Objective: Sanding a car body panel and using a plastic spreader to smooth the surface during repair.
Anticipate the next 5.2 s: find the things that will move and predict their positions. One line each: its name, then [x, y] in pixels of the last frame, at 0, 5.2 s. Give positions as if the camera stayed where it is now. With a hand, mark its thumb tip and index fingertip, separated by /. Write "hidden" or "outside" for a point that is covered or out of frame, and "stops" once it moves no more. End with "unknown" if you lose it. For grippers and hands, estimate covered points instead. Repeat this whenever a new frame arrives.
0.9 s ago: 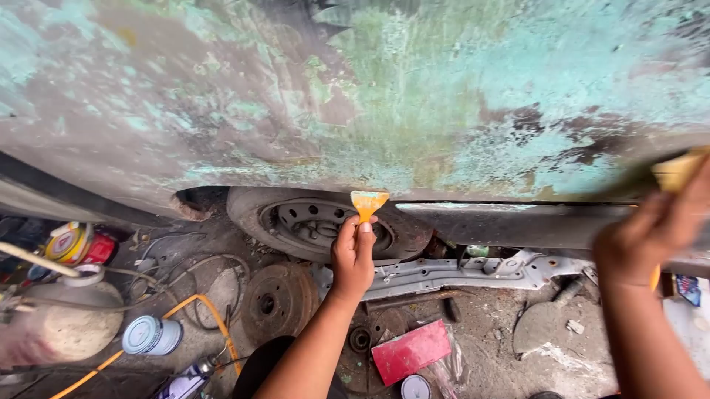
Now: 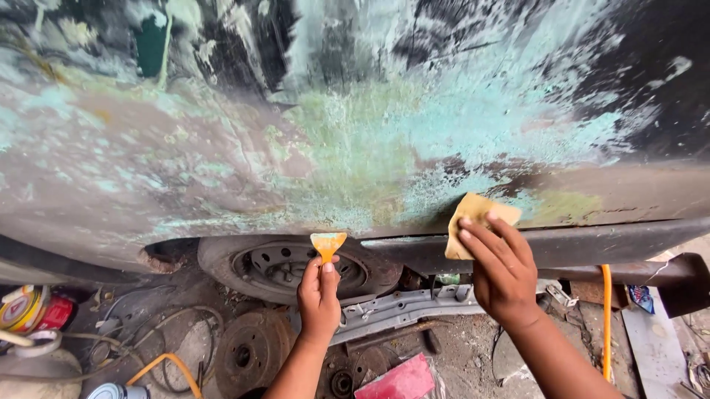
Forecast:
orange plastic spreader: [327, 245] [293, 173]
folded brown sandpaper sheet: [478, 224] [426, 33]
left hand: [327, 268]/[338, 261] [289, 206]/[306, 213]
right hand: [483, 252]/[463, 233] [460, 105]/[425, 55]

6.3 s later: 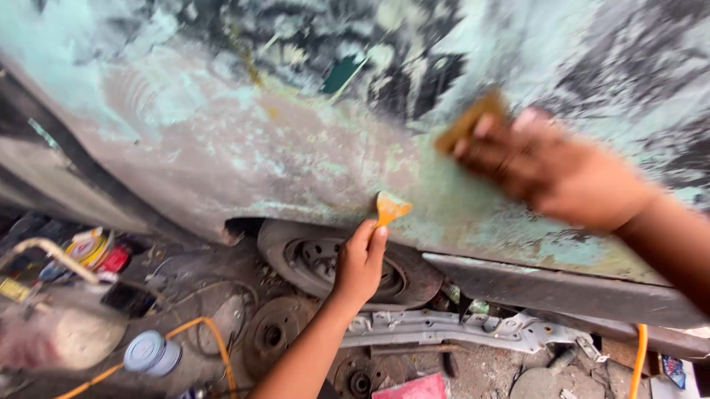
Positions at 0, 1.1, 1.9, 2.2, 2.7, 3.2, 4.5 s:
orange plastic spreader: [390, 209] [447, 180] [449, 151] [409, 129] [395, 151] [341, 106] [386, 126]
folded brown sandpaper sheet: [475, 131] [553, 150] [647, 52] [514, 126] [476, 124] [397, 85] [659, 52]
left hand: [382, 229]/[384, 245] [437, 196]/[439, 218] [436, 166]/[436, 192] [400, 150]/[405, 176] [386, 168]/[394, 190] [338, 134]/[351, 156] [385, 155]/[393, 175]
right hand: [513, 171]/[464, 166] [575, 192]/[537, 174] [653, 95]/[594, 84] [544, 151]/[502, 132] [494, 155]/[453, 140] [425, 122]/[385, 106] [625, 97]/[594, 73]

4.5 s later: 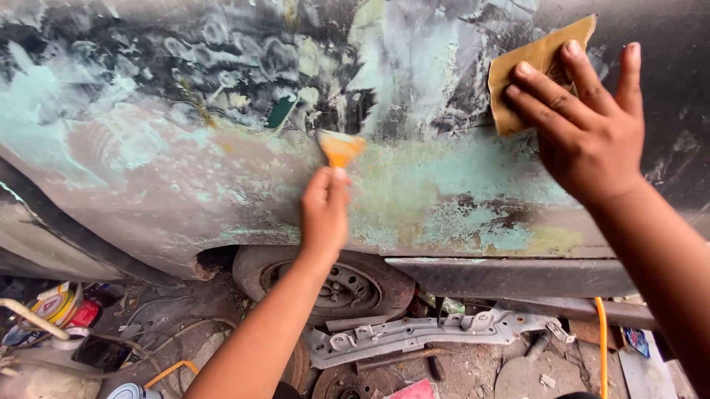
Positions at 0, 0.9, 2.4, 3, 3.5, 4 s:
orange plastic spreader: [341, 151] [402, 210] [302, 228] [317, 250] [308, 250] [360, 185]
folded brown sandpaper sheet: [538, 75] [481, 208] [455, 224] [453, 224] [454, 227] [542, 94]
left hand: [342, 175]/[353, 192] [392, 222]/[397, 237] [307, 245]/[321, 255] [314, 264]/[325, 275] [307, 263]/[317, 275] [354, 205]/[360, 225]
right hand: [523, 110]/[496, 94] [498, 234]/[468, 217] [457, 240]/[434, 228] [456, 243]/[433, 229] [465, 244]/[438, 230] [537, 136]/[514, 106]

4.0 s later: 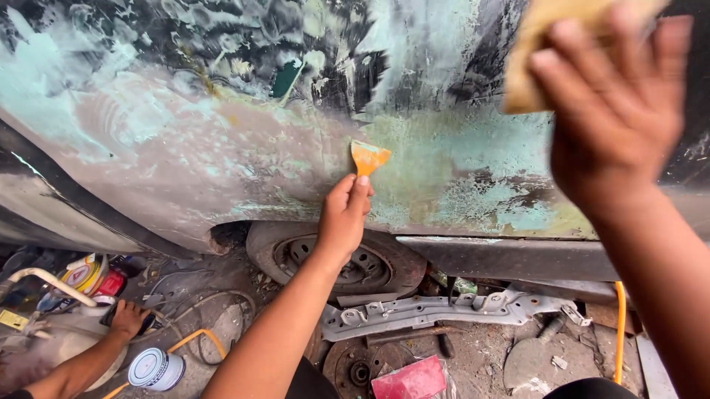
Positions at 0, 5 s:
orange plastic spreader: [367, 160] [341, 154]
folded brown sandpaper sheet: [571, 50] [559, 101]
left hand: [362, 180]/[367, 201] [342, 176]/[348, 194]
right hand: [563, 99]/[537, 66] [582, 122]/[551, 108]

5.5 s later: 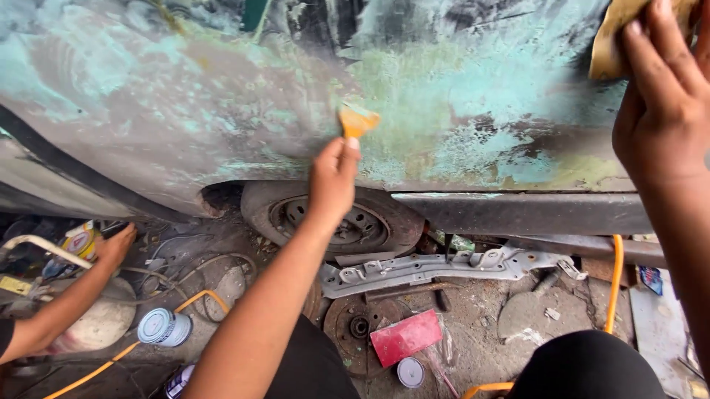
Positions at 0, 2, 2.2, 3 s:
orange plastic spreader: [356, 123] [337, 115] [335, 114] [366, 124]
folded brown sandpaper sheet: [635, 33] hidden hidden outside
left hand: [347, 137]/[354, 156] [333, 136]/[349, 152] [332, 135]/[344, 150] [359, 146]/[361, 161]

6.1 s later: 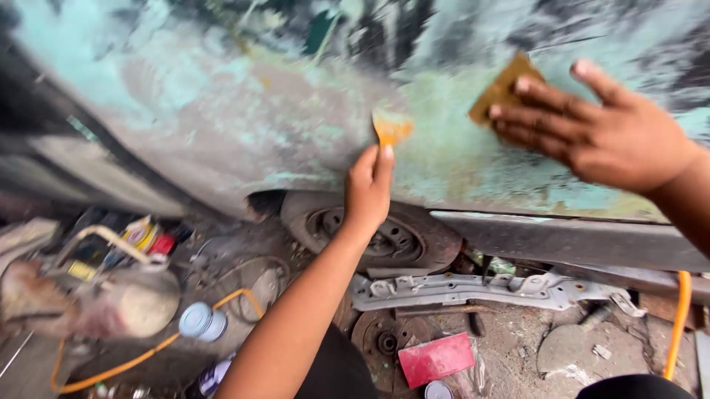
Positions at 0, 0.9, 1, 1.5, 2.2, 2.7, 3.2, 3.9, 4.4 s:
orange plastic spreader: [390, 130] [432, 139] [406, 119] [456, 128] [445, 162] [476, 205] [462, 231] [424, 259] [450, 275]
folded brown sandpaper sheet: [510, 98] [529, 101] [652, 20] [585, 136] [578, 193] [576, 206] [576, 211] [470, 280] [477, 283]
left hand: [385, 150]/[388, 171] [419, 152]/[421, 174] [407, 141]/[414, 164] [443, 141]/[448, 165] [441, 173]/[447, 194] [469, 219]/[472, 238] [457, 242]/[464, 261] [453, 289]/[438, 285] [461, 302]/[451, 294]
right hand: [552, 128]/[504, 114] [578, 134]/[523, 121] [665, 72]/[594, 68] [593, 167]/[563, 146] [565, 210]/[555, 187] [561, 224]/[551, 204] [560, 228]/[551, 207] [487, 282]/[476, 283] [461, 292]/[478, 261]

